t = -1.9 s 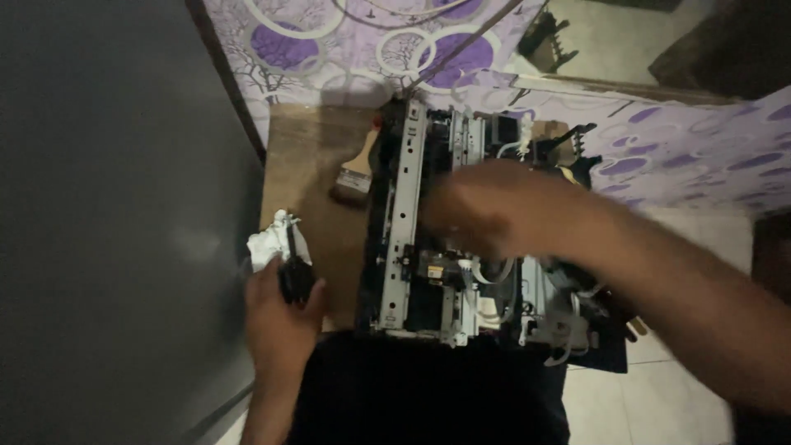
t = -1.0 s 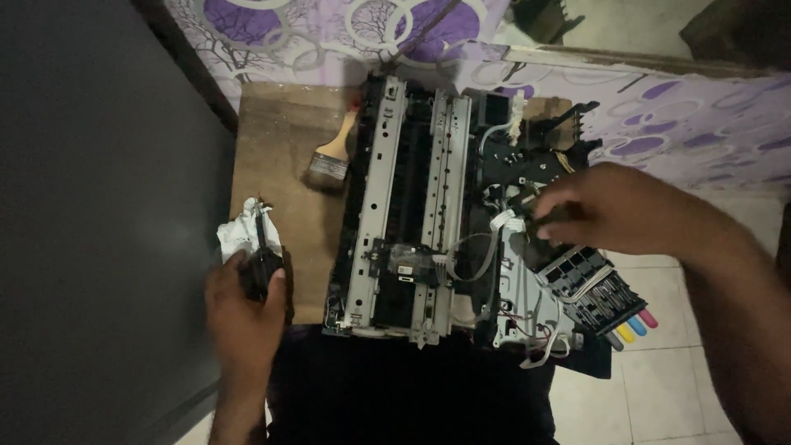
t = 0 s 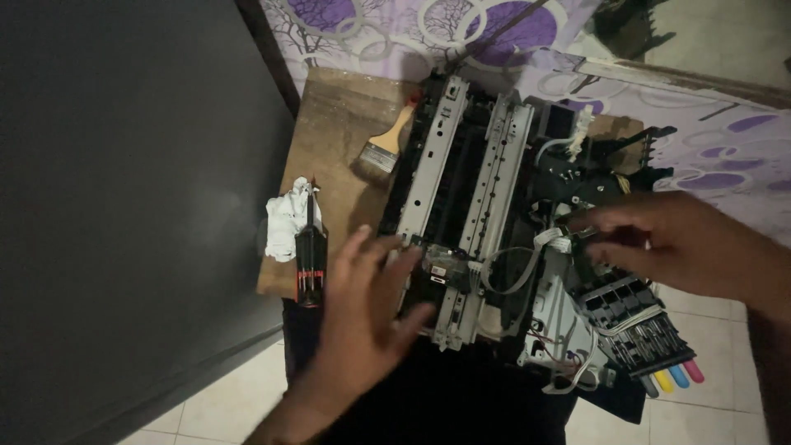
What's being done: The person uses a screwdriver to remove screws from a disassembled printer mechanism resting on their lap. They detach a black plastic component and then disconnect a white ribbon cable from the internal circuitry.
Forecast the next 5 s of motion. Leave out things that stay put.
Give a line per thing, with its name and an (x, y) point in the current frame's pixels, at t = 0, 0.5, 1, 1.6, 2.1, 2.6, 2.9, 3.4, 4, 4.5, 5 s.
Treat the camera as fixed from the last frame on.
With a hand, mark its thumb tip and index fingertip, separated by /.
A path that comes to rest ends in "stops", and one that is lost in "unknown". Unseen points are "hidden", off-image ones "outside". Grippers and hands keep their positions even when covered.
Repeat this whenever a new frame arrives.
white ribbon cable: (509, 286) (509, 286) (512, 284) (518, 296) hidden hidden hidden (508, 269) (513, 265) hidden hidden
left hand: (431, 310)/(420, 246) (459, 320)/(451, 285) (486, 311)/(459, 291) (411, 294)/(402, 280) (478, 299)/(451, 232) (476, 301)/(472, 256) (471, 317)/(459, 304) (471, 399)/(460, 403) (475, 391)/(467, 389) (468, 392)/(452, 387) (466, 381)/(482, 337)
right hand: (594, 254)/(574, 225) (528, 260)/(502, 257) (542, 263)/(533, 270) (499, 284)/(530, 284) (497, 276)/(483, 262) (497, 281)/(475, 272) (504, 290)/(488, 286) (510, 288)/(490, 277) (514, 283)/(487, 250) (515, 276)/(484, 218) (514, 275)/(483, 219)

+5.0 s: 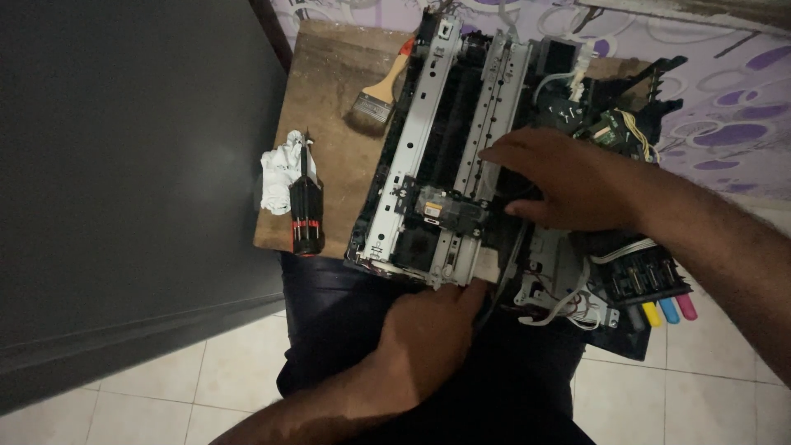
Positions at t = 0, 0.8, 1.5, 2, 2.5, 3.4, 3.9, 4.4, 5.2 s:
white ribbon cable: hidden (504, 191) (520, 162) stops
left hand: (466, 325)/(482, 281) (435, 285)/(429, 298) (448, 287)/(449, 277) (460, 318)/(444, 276) (450, 278)/(446, 278) (451, 264)/(447, 274) (468, 273)/(452, 270) (454, 284)/(454, 273) (444, 281)/(447, 277)
right hand: (512, 212)/(480, 157) (512, 199)/(495, 182) (501, 128)/(503, 125) (514, 57)/(531, 64) (504, 52)/(530, 65) (512, 56)/(498, 42) (507, 54)/(511, 65) (466, 17)/(468, 16) (572, 120)/(537, 74)

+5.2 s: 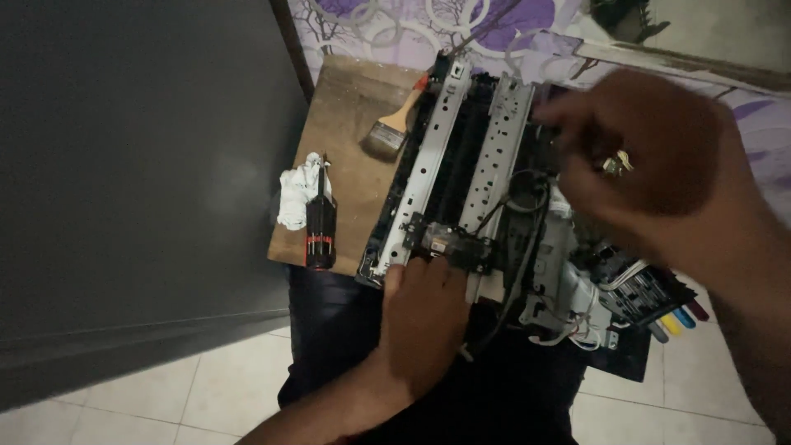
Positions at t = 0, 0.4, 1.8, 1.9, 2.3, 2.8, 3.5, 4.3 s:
thin black drive belt: (497, 210) (545, 235) (489, 203) stops
left hand: (452, 298)/(455, 295) (444, 299)/(450, 305) (459, 300)/(449, 297) (460, 299)/(449, 297) (458, 298)/(443, 295) (455, 310)/(452, 306) (432, 281)/(435, 272) (455, 295)/(460, 289)
right hand: (575, 153)/(545, 113) (592, 271)/(594, 244) (473, 296)/(475, 295) (473, 294)/(474, 293) (481, 300)/(472, 283) (466, 304)/(472, 295) (469, 306)/(473, 295) (472, 307)/(473, 294)

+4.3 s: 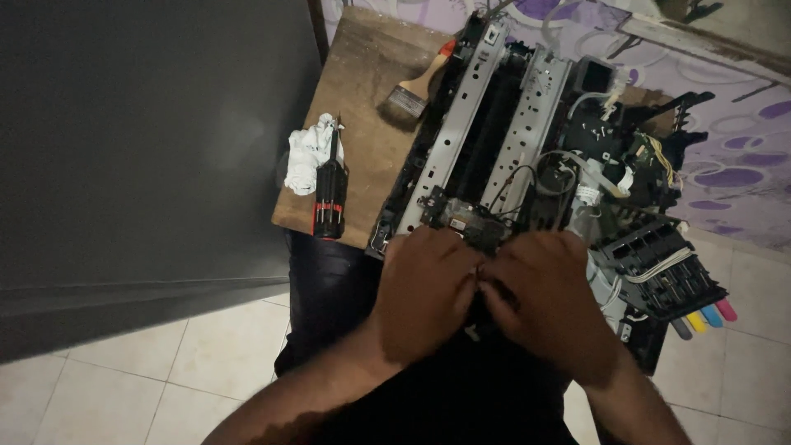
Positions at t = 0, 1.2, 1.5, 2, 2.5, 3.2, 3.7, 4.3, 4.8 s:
black printhead carriage: (467, 221) (468, 223) (460, 242) (457, 253) (448, 247) (451, 246) (480, 241) (518, 195) (452, 142)
thin black drive belt: (512, 185) (512, 185) (495, 194) (491, 199) (506, 182) (507, 180) (494, 186) hidden hidden
left hand: (472, 277)/(478, 271) (467, 284)/(462, 288) (468, 296)/(468, 302) (458, 315)/(462, 319) (457, 318)/(466, 324) (468, 317)/(473, 324) (477, 319)/(470, 327) (407, 245)/(414, 241) (452, 259)/(443, 165)
right hand: (486, 291)/(489, 277) (498, 260)/(497, 217) (491, 278)/(495, 239) (485, 291)/(485, 241) (447, 276)/(461, 227) (446, 269)/(456, 224) (467, 268)/(477, 217) (515, 200)/(528, 176) (445, 133)/(481, 122)

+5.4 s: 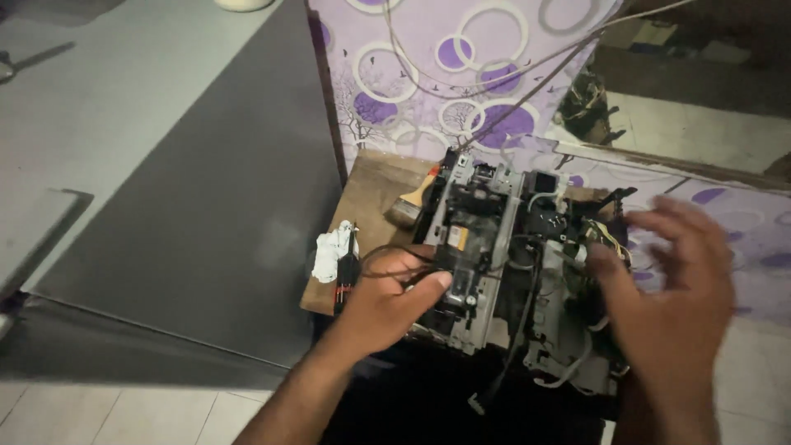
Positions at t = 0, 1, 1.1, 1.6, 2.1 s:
black printhead carriage: (466, 241) (490, 250) (484, 254) (373, 225) (348, 235)
thin black drive belt: (393, 261) (427, 270) (422, 271) (290, 240) (275, 252)
left hand: (450, 273)/(417, 301) (474, 286)/(473, 287) (467, 288)/(467, 286) (355, 256)/(361, 244) (321, 263)/(328, 247)
right hand: (586, 252)/(620, 220) (487, 299)/(490, 288) (484, 302)/(479, 292) (521, 222)/(527, 198) (415, 194)/(396, 182)

